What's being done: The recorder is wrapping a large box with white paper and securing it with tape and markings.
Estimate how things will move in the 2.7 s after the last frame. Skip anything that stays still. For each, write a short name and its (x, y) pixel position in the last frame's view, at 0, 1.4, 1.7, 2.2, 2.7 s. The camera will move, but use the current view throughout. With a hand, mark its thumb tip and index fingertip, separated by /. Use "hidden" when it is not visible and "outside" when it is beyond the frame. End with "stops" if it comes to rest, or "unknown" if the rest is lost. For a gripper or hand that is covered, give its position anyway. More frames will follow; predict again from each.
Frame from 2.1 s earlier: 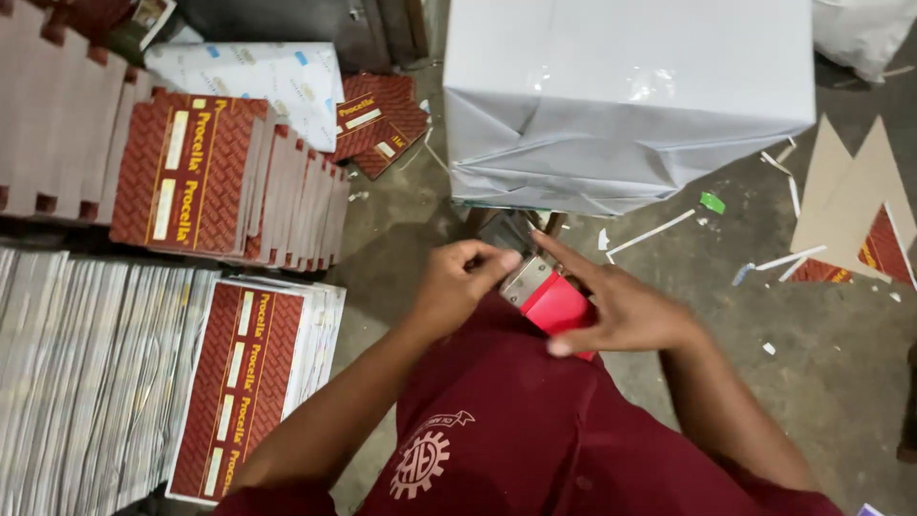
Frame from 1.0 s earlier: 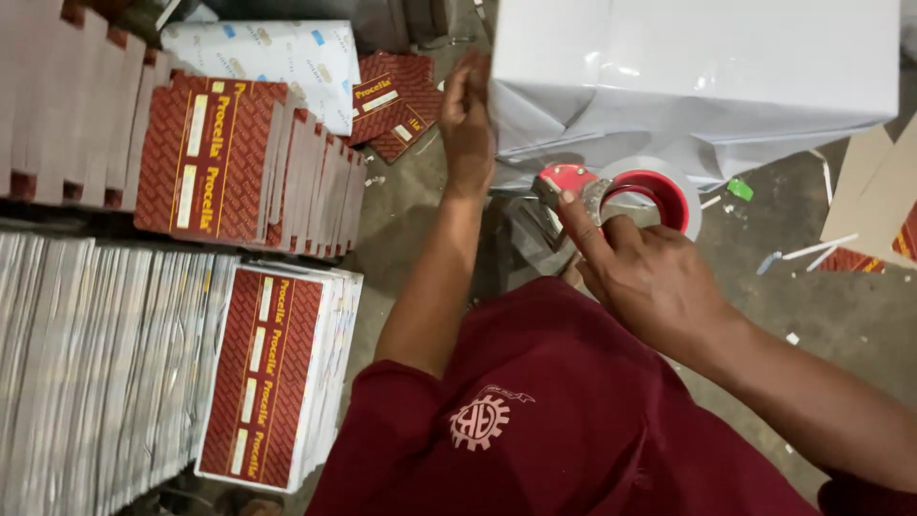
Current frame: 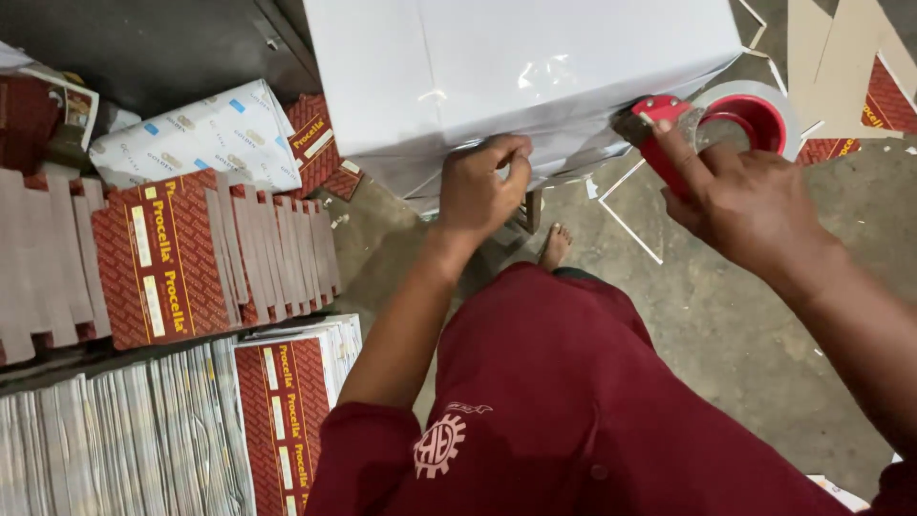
red tape dispenser: (705, 132) (804, 200) (738, 350) (731, 291) (483, 310)
left hand: (529, 163)/(531, 152) (714, 121)/(722, 100) (630, 185)/(703, 160) (437, 280)/(418, 256) (503, 320)/(511, 311)
right hand: (672, 196)/(665, 126) (764, 212)/(845, 154) (725, 344)/(743, 335) (728, 326)/(731, 297) (506, 339)/(475, 288)

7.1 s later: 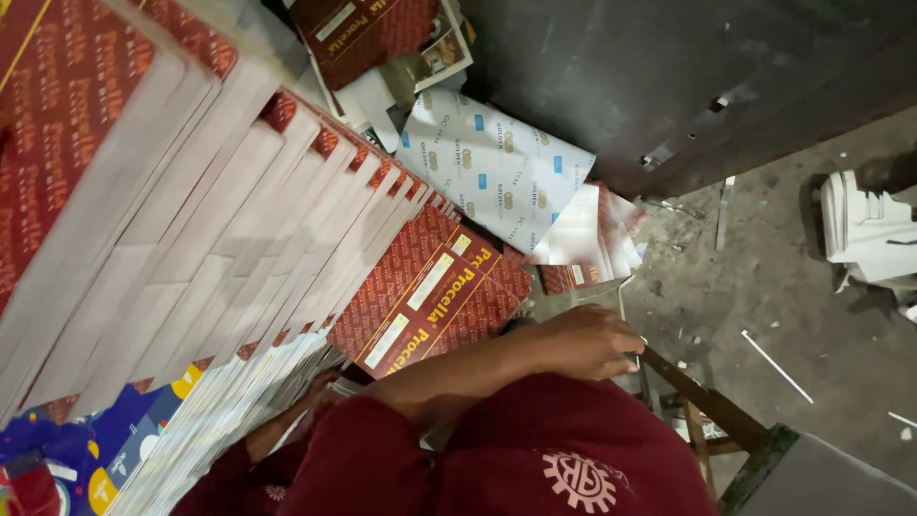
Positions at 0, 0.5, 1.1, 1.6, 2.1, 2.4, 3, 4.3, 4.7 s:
blue marker cap: hidden hidden (805, 469) outside outside outside outside outside outside
left hand: (630, 373)/(630, 358) (621, 356)/(624, 343) (798, 432)/(805, 409) outside outside outside outside outside outside

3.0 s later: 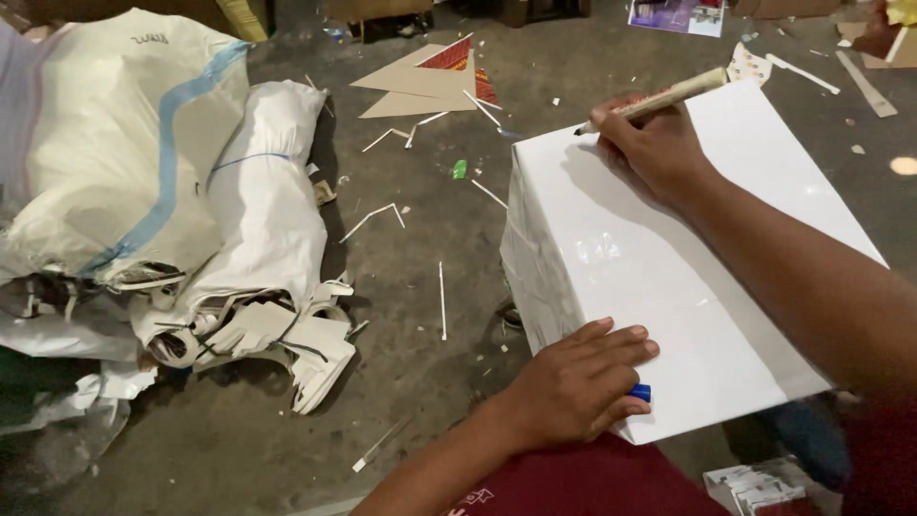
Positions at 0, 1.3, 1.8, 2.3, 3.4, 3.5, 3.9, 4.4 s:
white Snowman marker: (656, 102) (657, 119) (651, 124) (669, 120) (684, 129) (678, 132) (694, 125) (695, 130)
blue marker cap: (639, 393) (609, 398) (607, 400) (605, 402) stops
left hand: (643, 412)/(635, 376) (612, 417)/(627, 377) (611, 420)/(622, 384) (610, 420)/(612, 391) (608, 418)/(614, 389) (607, 419)/(617, 388) (607, 417)/(621, 387) (605, 421)/(609, 396)
right hand: (602, 113)/(604, 121) (600, 130)/(602, 137) (597, 137)/(598, 143) (611, 131)/(614, 144) (636, 126)/(631, 135) (628, 134)/(628, 142) (639, 125)/(636, 133) (637, 134)/(638, 148)

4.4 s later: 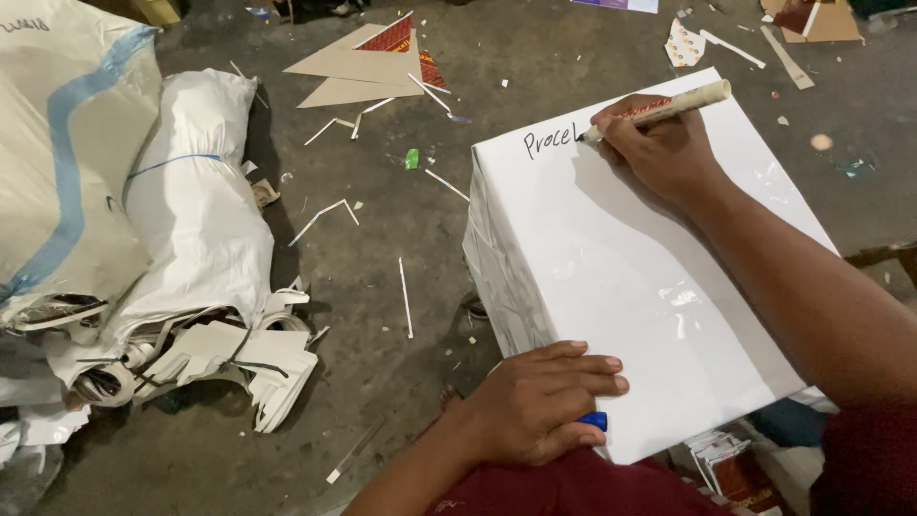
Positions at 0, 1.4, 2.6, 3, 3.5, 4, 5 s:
white Snowman marker: (656, 113) (676, 124) (644, 165) (645, 163) (652, 161) (655, 162) (676, 151)
left hand: (603, 440)/(601, 410) (602, 443)/(600, 412) (597, 441)/(587, 416) (597, 442)/(585, 418) (598, 442)/(588, 417) (599, 442)/(579, 421) (600, 443)/(573, 425)
right hand: (597, 121)/(599, 135) (621, 127)/(614, 133) (592, 173)/(584, 166) (591, 172)/(589, 169) (598, 165)/(592, 166) (600, 171)/(596, 177) (619, 158)/(613, 166)

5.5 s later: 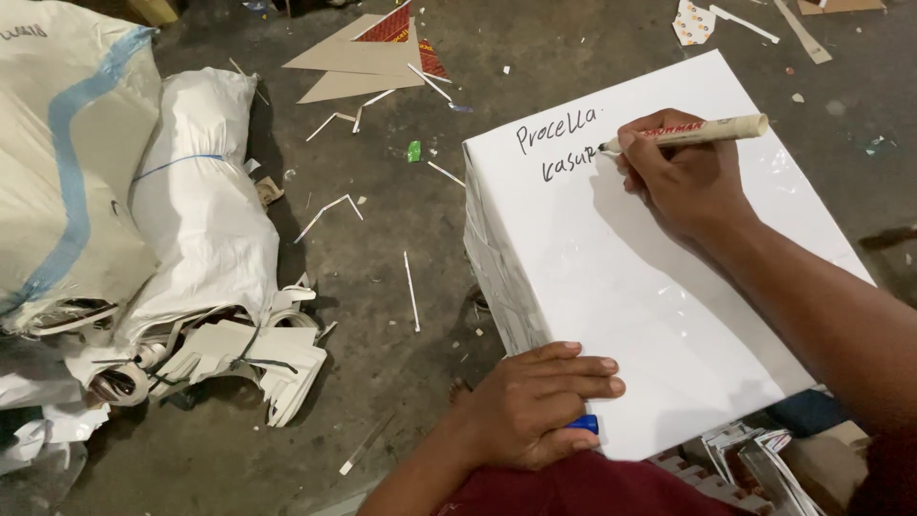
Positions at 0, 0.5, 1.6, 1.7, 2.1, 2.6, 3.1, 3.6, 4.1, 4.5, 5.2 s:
white Snowman marker: (683, 135) (706, 135) (712, 126) (714, 124) (733, 131) (721, 137) (732, 125) (809, 112) (790, 154) (780, 156) (798, 157)
right hand: (622, 144)/(619, 153) (649, 137)/(640, 139) (651, 130)/(644, 139) (652, 127)/(649, 139) (674, 131)/(664, 132) (662, 137)/(654, 143) (674, 125)/(668, 136) (748, 104)/(742, 106) (741, 149)/(732, 139) (725, 151)/(713, 154) (742, 148)/(731, 152)

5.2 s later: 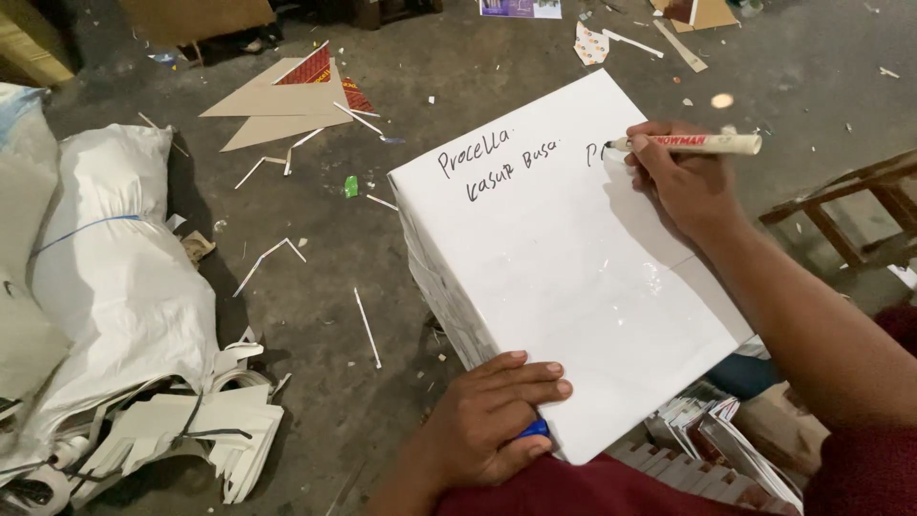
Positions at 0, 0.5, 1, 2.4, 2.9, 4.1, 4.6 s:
white Snowman marker: (683, 143) (713, 138) (708, 159) (727, 161) (730, 163) (745, 174) (724, 202)
left hand: (552, 440)/(540, 419) (551, 440)/(542, 421) (550, 439)/(538, 422) (552, 441)/(544, 420) (550, 440)/(539, 426) (549, 445)/(522, 436) (547, 443)/(534, 426)
right hand: (637, 142)/(629, 146) (666, 133)/(655, 136) (671, 152)/(659, 146) (688, 150)/(677, 149) (692, 152)/(683, 151) (697, 170)/(686, 173) (686, 188)/(666, 187)

